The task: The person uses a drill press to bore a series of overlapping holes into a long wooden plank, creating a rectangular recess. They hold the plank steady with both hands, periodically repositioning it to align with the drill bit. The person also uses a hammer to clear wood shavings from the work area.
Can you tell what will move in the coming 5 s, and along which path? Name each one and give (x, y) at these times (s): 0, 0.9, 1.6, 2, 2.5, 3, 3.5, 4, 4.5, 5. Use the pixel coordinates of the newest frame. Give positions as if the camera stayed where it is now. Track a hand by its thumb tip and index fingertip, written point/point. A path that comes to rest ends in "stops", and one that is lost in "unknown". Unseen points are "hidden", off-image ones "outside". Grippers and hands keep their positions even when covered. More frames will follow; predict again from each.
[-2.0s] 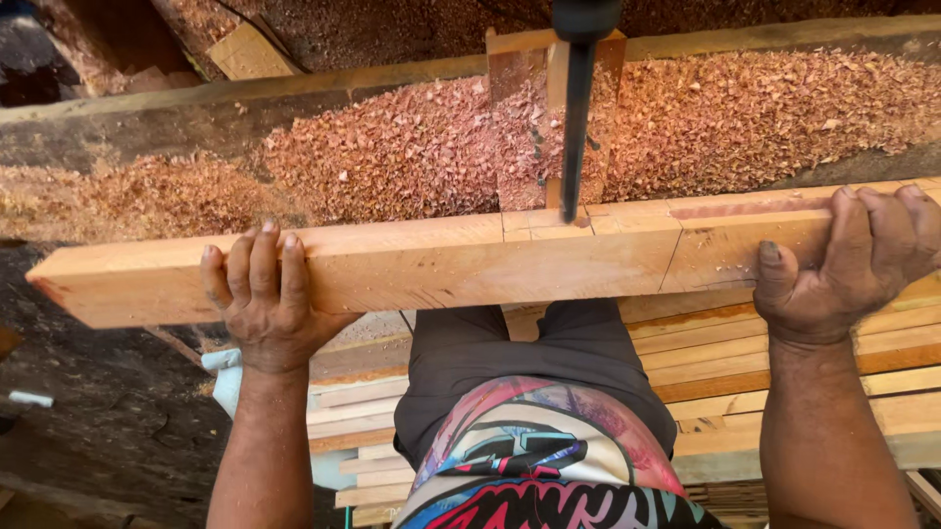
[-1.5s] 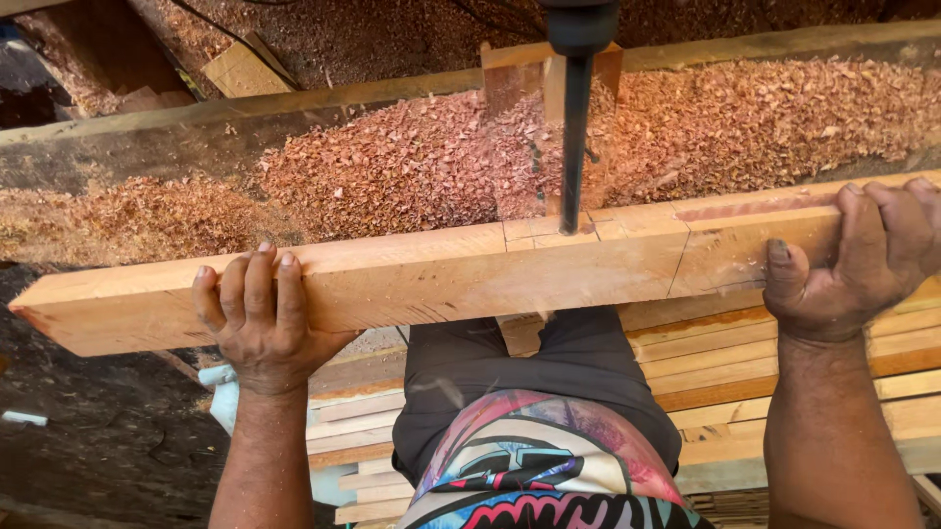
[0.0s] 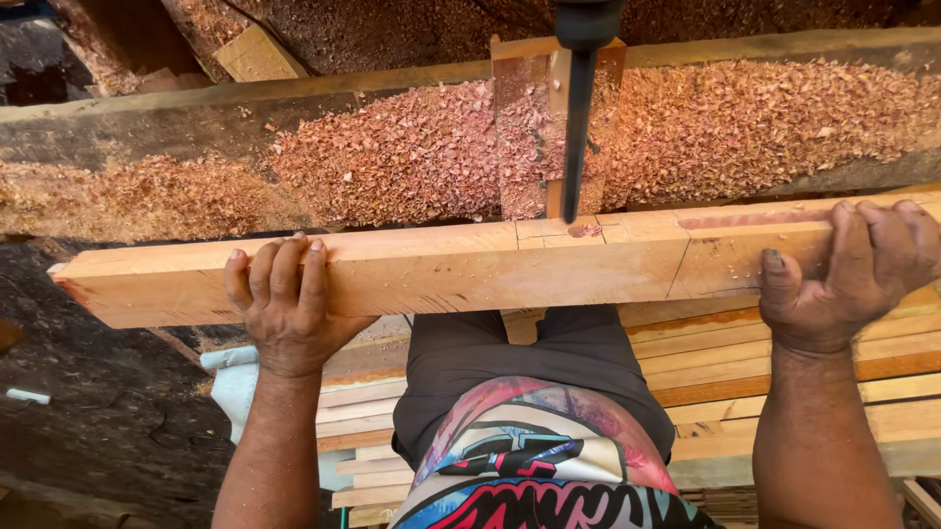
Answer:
long wooden plank with pencil marks: (500, 267) (501, 263) (498, 257) (516, 269) (508, 272) (505, 272) (507, 265) (505, 246) (511, 275) (513, 281)
left hand: (386, 291)/(319, 244) (388, 284)/(312, 238) (388, 290)/(302, 224) (396, 298)/(332, 238) (401, 302)/(335, 250) (395, 288)/(330, 248) (392, 281)/(323, 237) (403, 283)/(322, 218) (407, 302)/(342, 254) (396, 290)/(344, 255)
right hand: (769, 257)/(832, 216) (790, 252)/(855, 215) (800, 237)/(841, 214) (771, 253)/(834, 221) (792, 262)/(858, 226) (802, 262)/(865, 225) (824, 256)/(892, 211) (832, 242)/(902, 198) (809, 263)/(873, 228) (823, 273)/(870, 226)

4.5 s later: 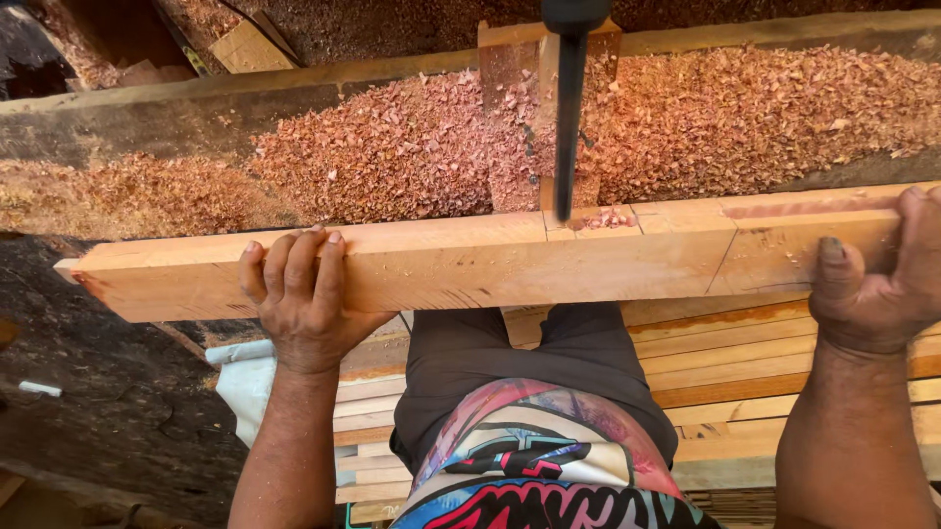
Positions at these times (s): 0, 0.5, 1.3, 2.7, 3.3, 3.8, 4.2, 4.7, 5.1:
long wooden plank with pencil marks: (512, 262) (513, 267) (508, 263) (516, 264) (514, 260) (501, 234) (514, 270) stops
left hand: (406, 289)/(338, 238) (395, 276)/(340, 239) (407, 277)/(331, 231) (411, 277)/(355, 240) (417, 274)/(350, 231) (411, 278)/(329, 206) (422, 295)/(361, 242) (418, 282)/(361, 242) (422, 281)/(355, 240)
right hand: (826, 249)/(895, 212) (841, 258)/(892, 209) (880, 246)/(844, 243) (860, 247)/(858, 211) (873, 236)/(838, 215) (846, 242)/(892, 210) (846, 254)/(886, 214) (865, 243)/(833, 234) (889, 241)/(860, 219)

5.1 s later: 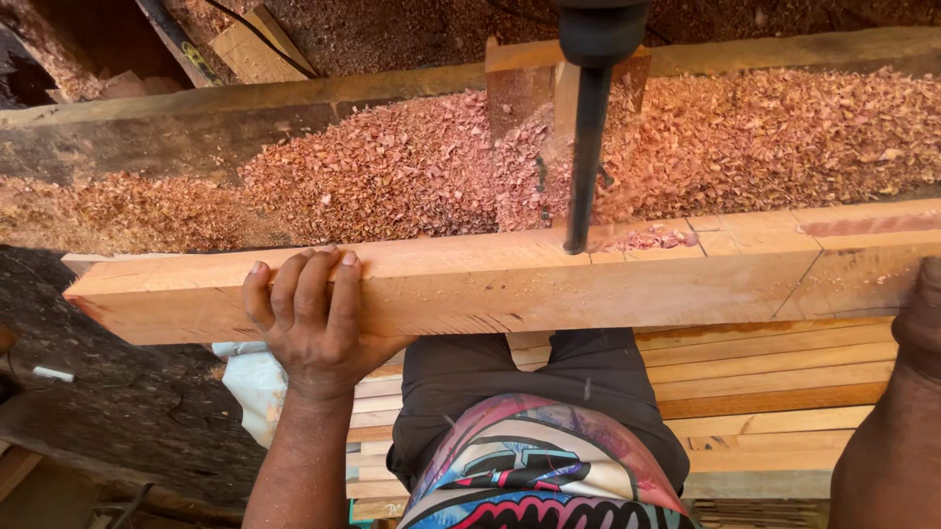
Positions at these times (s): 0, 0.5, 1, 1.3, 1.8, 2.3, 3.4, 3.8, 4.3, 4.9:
long wooden plank with pencil marks: (526, 282) (519, 279) (535, 284) (537, 275) (527, 272) (513, 291) (497, 259) (491, 271) (490, 265) (503, 272)
left hand: (424, 299)/(352, 259) (421, 298)/(351, 253) (432, 304)/(358, 259) (436, 309)/(365, 259) (428, 309)/(344, 249) (398, 309)/(336, 265) (380, 289)/(306, 235) (370, 288)/(291, 235) (398, 299)/(330, 221) (429, 296)/(364, 244)
right hand: (934, 256)/(900, 228) (931, 265)/outside (933, 253)/(899, 224) (939, 241)/(898, 221) outside/(915, 238) (807, 325)/outside (807, 287)/(925, 224) (804, 294)/(926, 239) (740, 302)/(855, 222) (686, 304)/(776, 230)

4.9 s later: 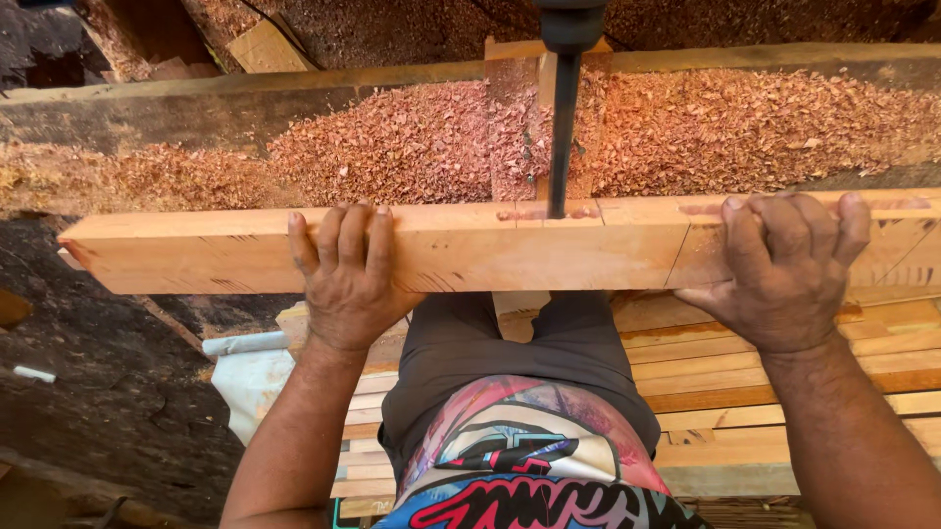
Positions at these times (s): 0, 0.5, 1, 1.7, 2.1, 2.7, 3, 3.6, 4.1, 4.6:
long wooden plank with pencil marks: (503, 247) (500, 247) (504, 258) (500, 244) (506, 229) (522, 228) (519, 234) (538, 227) (539, 231) (500, 225)
left hand: (435, 273)/(384, 215) (425, 265)/(382, 216) (434, 273)/(383, 220) (425, 254)/(375, 207) (425, 242)/(397, 190) (445, 238)/(423, 183) (444, 240)/(421, 188) (465, 241)/(439, 182) (470, 244)/(445, 189) (418, 228)/(381, 184)
right hand: (661, 277)/(731, 209) (655, 278)/(727, 214) (648, 281)/(717, 215) (659, 266)/(733, 197) (670, 266)/(749, 199) (690, 264)/(767, 199) (692, 265)/(770, 200) (695, 262)/(781, 197) (710, 261)/(789, 199) (654, 262)/(728, 188)

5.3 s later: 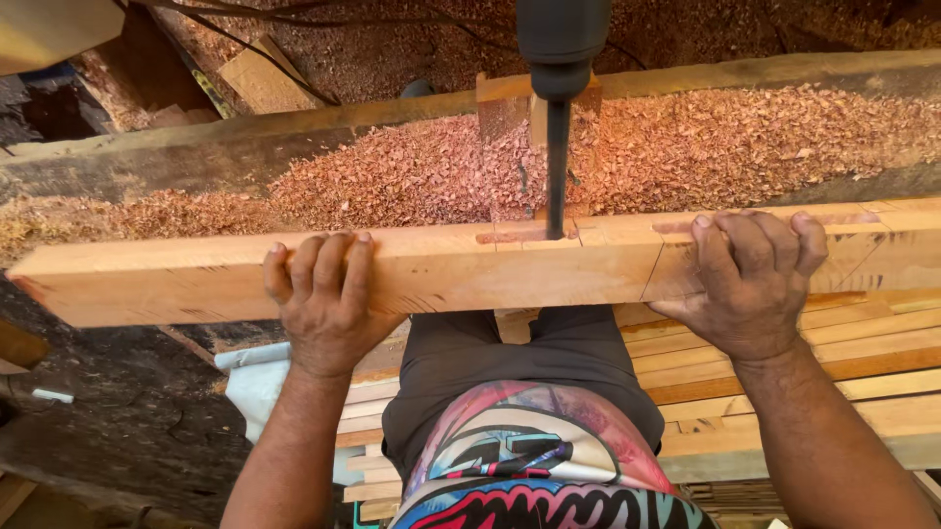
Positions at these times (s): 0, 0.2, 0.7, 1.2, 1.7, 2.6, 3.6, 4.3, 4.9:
long wooden plank with pencil marks: (485, 266) (481, 265) (473, 273) (477, 269) (487, 269) (495, 272) (520, 264) (564, 283) (592, 259)
left hand: (411, 279)/(365, 237) (405, 279)/(353, 233) (405, 290)/(354, 247) (400, 280)/(353, 237) (427, 283)/(377, 235) (420, 287)/(366, 235) (138, 259)/(108, 251) (187, 298)/(210, 287) (230, 277)/(251, 271)
right hand: (635, 285)/(697, 225) (636, 289)/(699, 225) (627, 298)/(689, 236) (630, 295)/(692, 233) (648, 298)/(717, 235) (652, 295)/(712, 230) (710, 285)/(779, 227) (727, 331)/(794, 246) outside

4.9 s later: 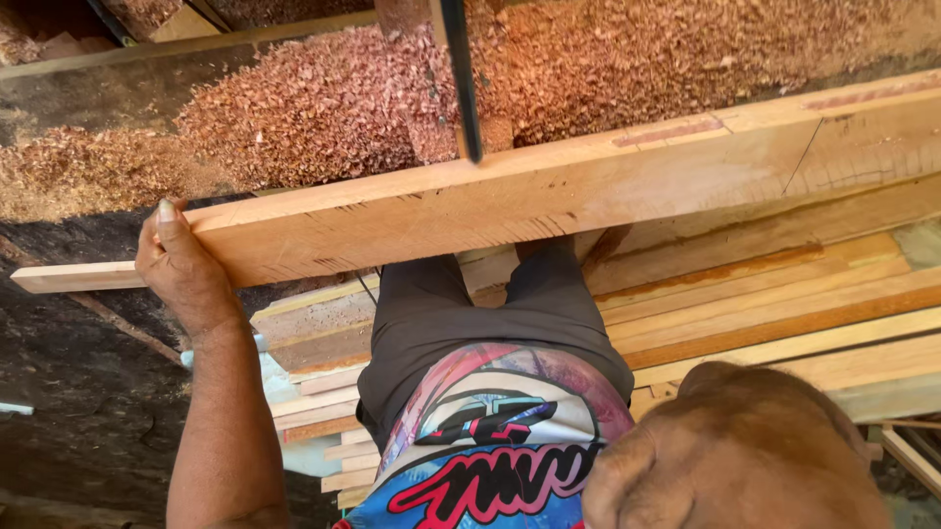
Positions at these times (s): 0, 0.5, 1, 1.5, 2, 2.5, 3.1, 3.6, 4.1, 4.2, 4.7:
long wooden plank with pencil marks: (559, 188) (542, 213) (553, 207) (738, 181) (753, 175) (647, 196) (850, 156) (919, 135) (624, 192) (618, 192) (597, 175)
left hand: (162, 210)/(189, 209) (201, 208)/(227, 201) (271, 223)/(283, 193) (280, 200)/(304, 172) (320, 199)/(330, 150) (383, 198)/(385, 155) (396, 223)/(375, 165) (411, 221)/(382, 167) (412, 258)/(389, 195) (419, 266)/(393, 201) (415, 253)/(394, 192)
right hand: outside (654, 230)/(698, 184) (709, 164)/(746, 143) (726, 151)/(775, 131) (779, 137)/(807, 128) (755, 135)/(784, 112) (668, 185)/(732, 153) (695, 178)/(756, 139) (585, 227)/(620, 148) (569, 229)/(609, 158) (578, 212)/(623, 149)

